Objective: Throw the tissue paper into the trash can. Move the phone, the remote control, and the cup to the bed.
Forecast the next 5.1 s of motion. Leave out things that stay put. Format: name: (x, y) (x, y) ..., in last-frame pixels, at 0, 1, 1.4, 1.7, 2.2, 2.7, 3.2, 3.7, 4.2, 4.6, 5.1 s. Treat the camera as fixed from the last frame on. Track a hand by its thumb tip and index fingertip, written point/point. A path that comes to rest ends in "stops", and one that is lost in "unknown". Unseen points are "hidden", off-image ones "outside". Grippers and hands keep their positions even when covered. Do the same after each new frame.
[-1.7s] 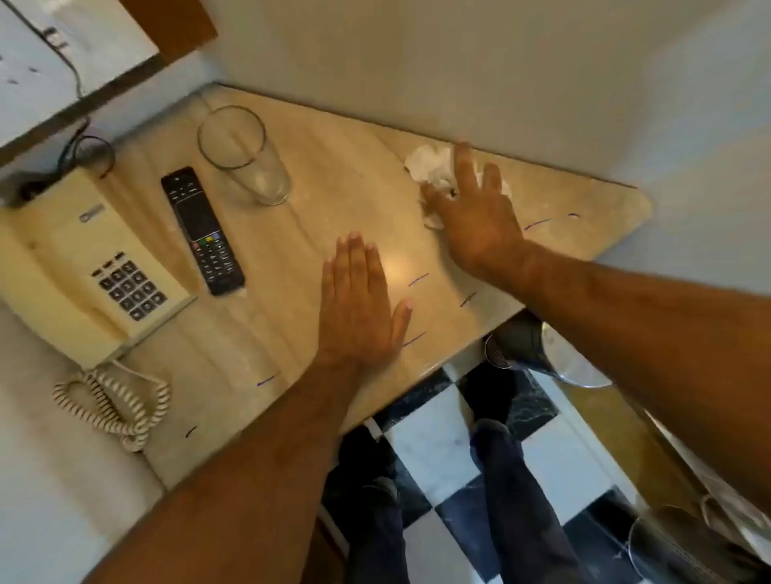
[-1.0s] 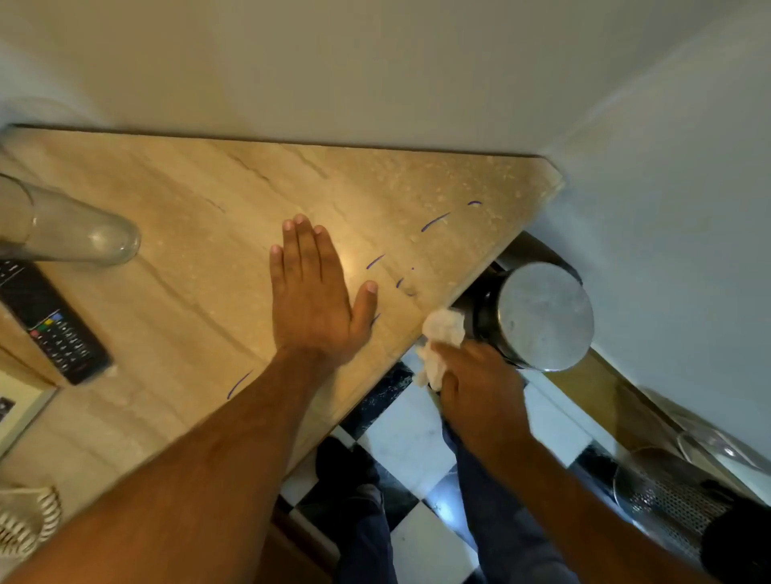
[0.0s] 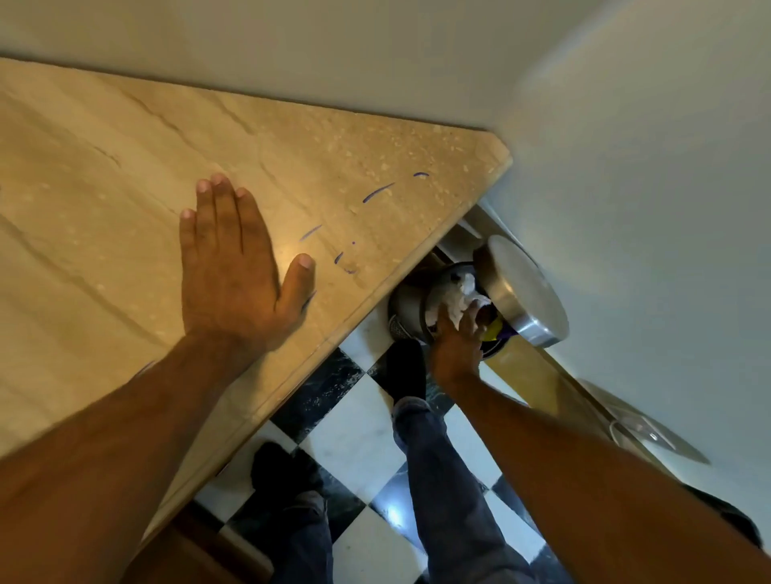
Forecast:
steel trash can lid: (525, 290) hidden hidden hidden hidden hidden hidden hidden hidden (461, 314) (461, 314)
left hand: (299, 248)/(233, 190) outside outside outside outside outside outside outside outside outside outside
right hand: (440, 348)/(441, 306) outside outside outside outside outside outside outside outside outside outside

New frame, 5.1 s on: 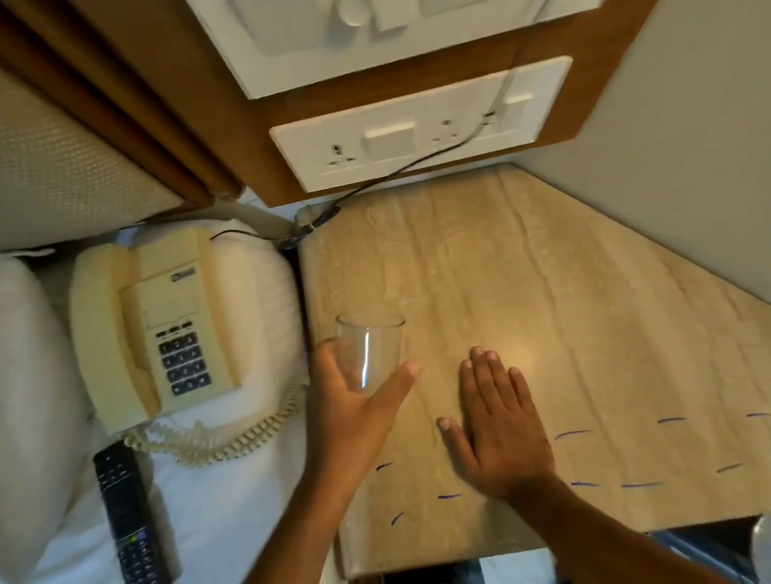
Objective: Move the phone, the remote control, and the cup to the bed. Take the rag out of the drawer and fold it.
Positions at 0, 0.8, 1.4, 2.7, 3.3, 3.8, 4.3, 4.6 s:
clear drinking glass: (370, 355) (148, 506) (161, 527) stops
red cloth rag: hidden hidden hidden (504, 546) (471, 537) outside (520, 419) (514, 407)
left hand: (420, 368)/(361, 339) (193, 512)/(121, 537) (427, 429)/(388, 379) (431, 423)/(387, 369) (431, 424)/(387, 370) stops
right hand: (446, 414)/(468, 360) (445, 414)/(469, 360) (453, 411)/(467, 362) outside (495, 558)/(497, 504) outside (571, 354)/(576, 375) (533, 406)/(542, 394)

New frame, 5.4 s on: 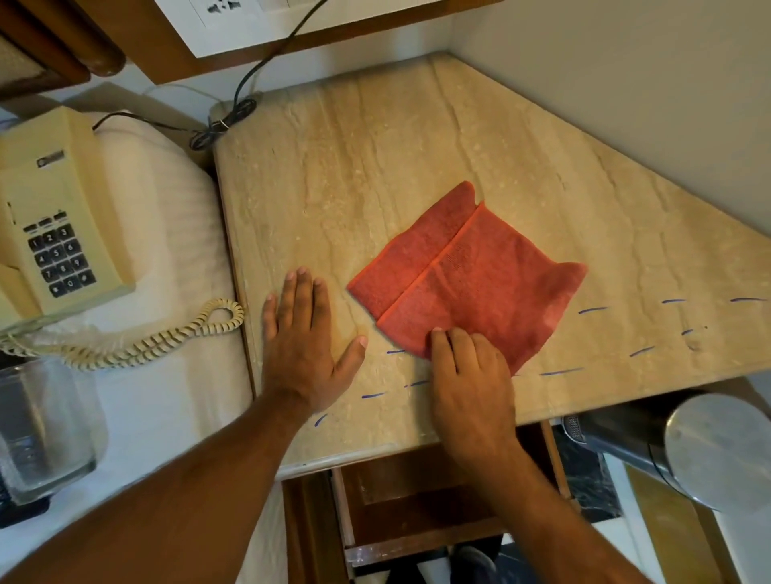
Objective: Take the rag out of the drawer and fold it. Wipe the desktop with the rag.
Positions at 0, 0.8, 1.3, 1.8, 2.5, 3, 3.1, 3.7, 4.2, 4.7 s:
red cloth rag: (467, 279) (506, 273) (464, 285) (472, 282) (430, 289) (435, 289) (435, 289) (435, 289) (424, 361) (387, 414)
left hand: (357, 335)/(315, 282) (359, 335)/(317, 283) (357, 335)/(318, 286) (359, 338)/(317, 285) (358, 336)/(317, 285) (357, 332)/(317, 281) (359, 332)/(318, 281) (358, 334)/(316, 281) (310, 246)/(292, 201) (310, 244)/(296, 199)
right hand: (444, 369)/(446, 337) (547, 272)/(562, 265) (510, 226)/(494, 189) (538, 250)/(544, 228) (393, 300)/(419, 251) unknown

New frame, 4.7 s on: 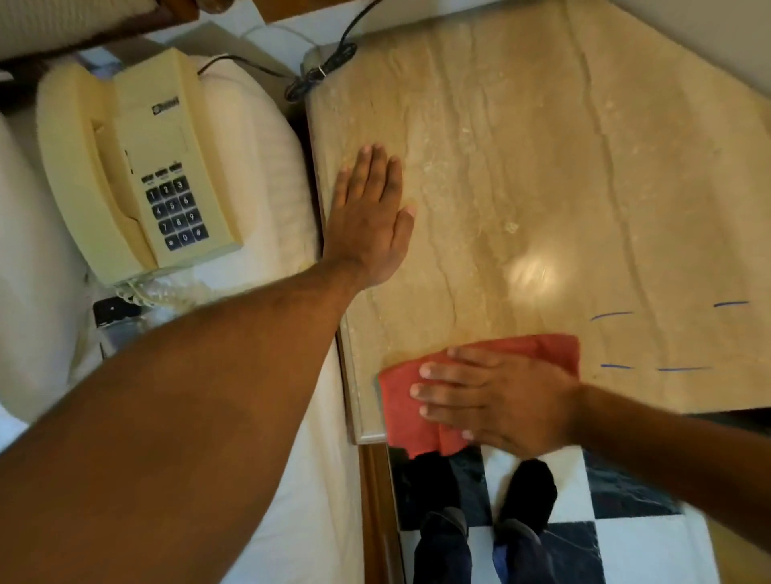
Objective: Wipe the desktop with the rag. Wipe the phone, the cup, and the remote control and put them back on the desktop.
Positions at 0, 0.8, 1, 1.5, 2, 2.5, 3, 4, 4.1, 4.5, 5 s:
beige corded telephone: (137, 166) (137, 166) hidden hidden hidden hidden hidden (135, 167) (137, 169) (245, 178) (400, 174)
red cloth rag: (476, 391) (646, 209) (650, 305) (756, 272) outside outside outside (396, 228) (397, 229) (365, 131) (482, 172)
left hand: (406, 208)/(393, 157) (405, 220)/(380, 168) (504, 298)/(477, 235) (576, 341)/(558, 271) (589, 337)/(563, 268) (573, 338)/(556, 265) (585, 336)/(563, 263) (106, 186)/(106, 180) (108, 186)/(117, 181) (237, 203)/(235, 177) (412, 203)/(401, 171)
right hand: (461, 427)/(421, 395) (602, 200)/(635, 155) (612, 319)/(608, 266) (715, 281)/(723, 225) outside outside outside (339, 236)/(371, 187) (352, 230)/(366, 190) (368, 118)/(356, 81) (438, 201)/(417, 142)

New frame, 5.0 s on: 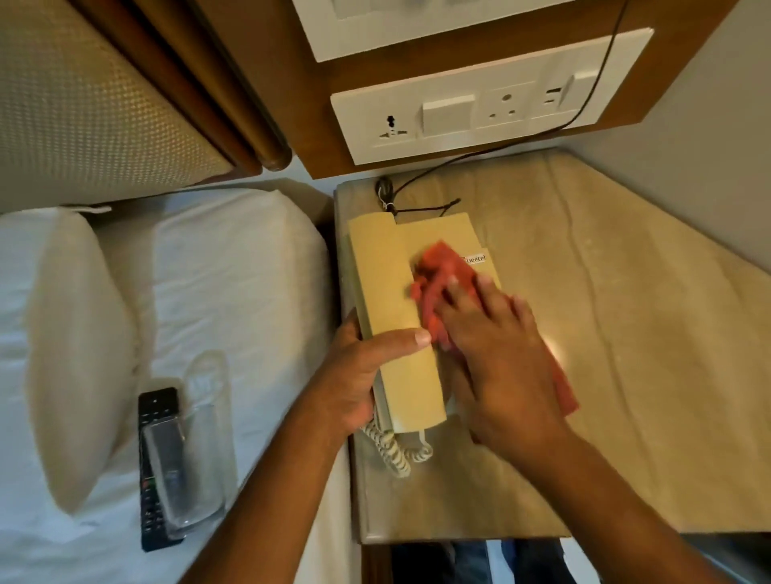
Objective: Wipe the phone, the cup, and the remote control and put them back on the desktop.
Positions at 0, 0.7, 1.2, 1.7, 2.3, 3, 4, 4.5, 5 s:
beige corded telephone: (416, 315) (445, 335) (409, 273) (405, 274) (402, 279) stops
black remote control: (159, 470) (159, 470) (159, 470) (159, 470) (159, 470) (159, 470) (159, 470) (159, 470) (287, 485)
clear drinking glass: (184, 472) (184, 472) (184, 472) (184, 472) (186, 444) hidden (533, 248) stops
red cloth rag: (482, 319) (470, 249) (525, 312) (521, 370) (267, 473) (366, 443) (597, 383) (488, 450) (357, 457)
left hand: (425, 345)/(416, 304) (429, 352)/(427, 322) (395, 282)/(379, 272) (390, 286)/(364, 303) (222, 445)/(173, 442) (356, 390)/(403, 406) (556, 279)/(510, 235) (291, 413)/(248, 398) (296, 451)/(315, 446)
right hand: (446, 343)/(430, 289) (470, 268)/(467, 244) (487, 330)/(492, 291) (510, 409)/(515, 373) (286, 462)/(251, 426) (357, 509)/(365, 416) (558, 400)/(566, 355) (470, 466)/(459, 436) (381, 456)/(353, 399)

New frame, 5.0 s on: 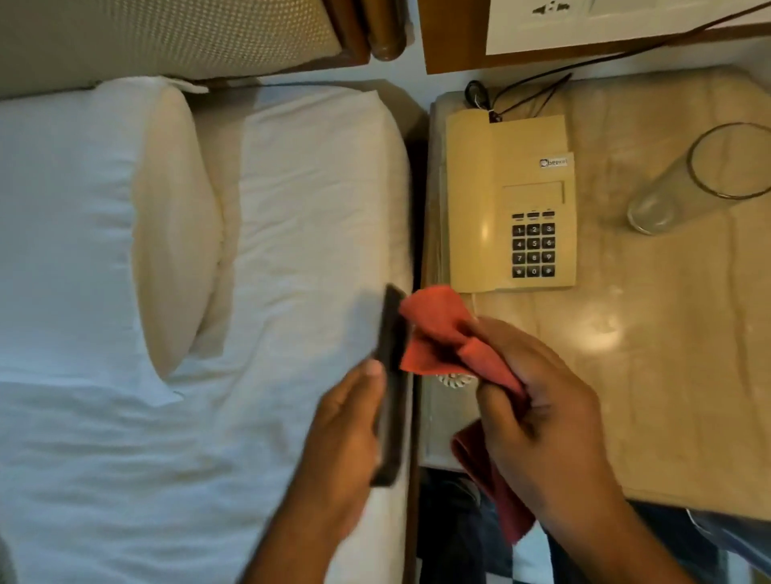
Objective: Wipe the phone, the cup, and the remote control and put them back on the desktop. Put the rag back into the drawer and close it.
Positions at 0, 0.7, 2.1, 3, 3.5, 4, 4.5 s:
black remote control: (390, 385) (630, 388) (634, 338) stops
wooden drawer: hidden hidden hidden (562, 458) (568, 490) (607, 560) (607, 560)
red cloth rag: (460, 373) (648, 404) outside (670, 571) outside outside (577, 511)
left hand: (390, 359)/(400, 361) (646, 362)/(666, 367) (566, 402)/(541, 347) (571, 384)/(548, 333) (574, 384)/(549, 331) stops
right hand: (487, 377)/(463, 313) (673, 475)/(632, 383) (717, 368)/(750, 336) (566, 498)/(565, 468) (574, 555)/(568, 546) outside (564, 553)/(558, 507)

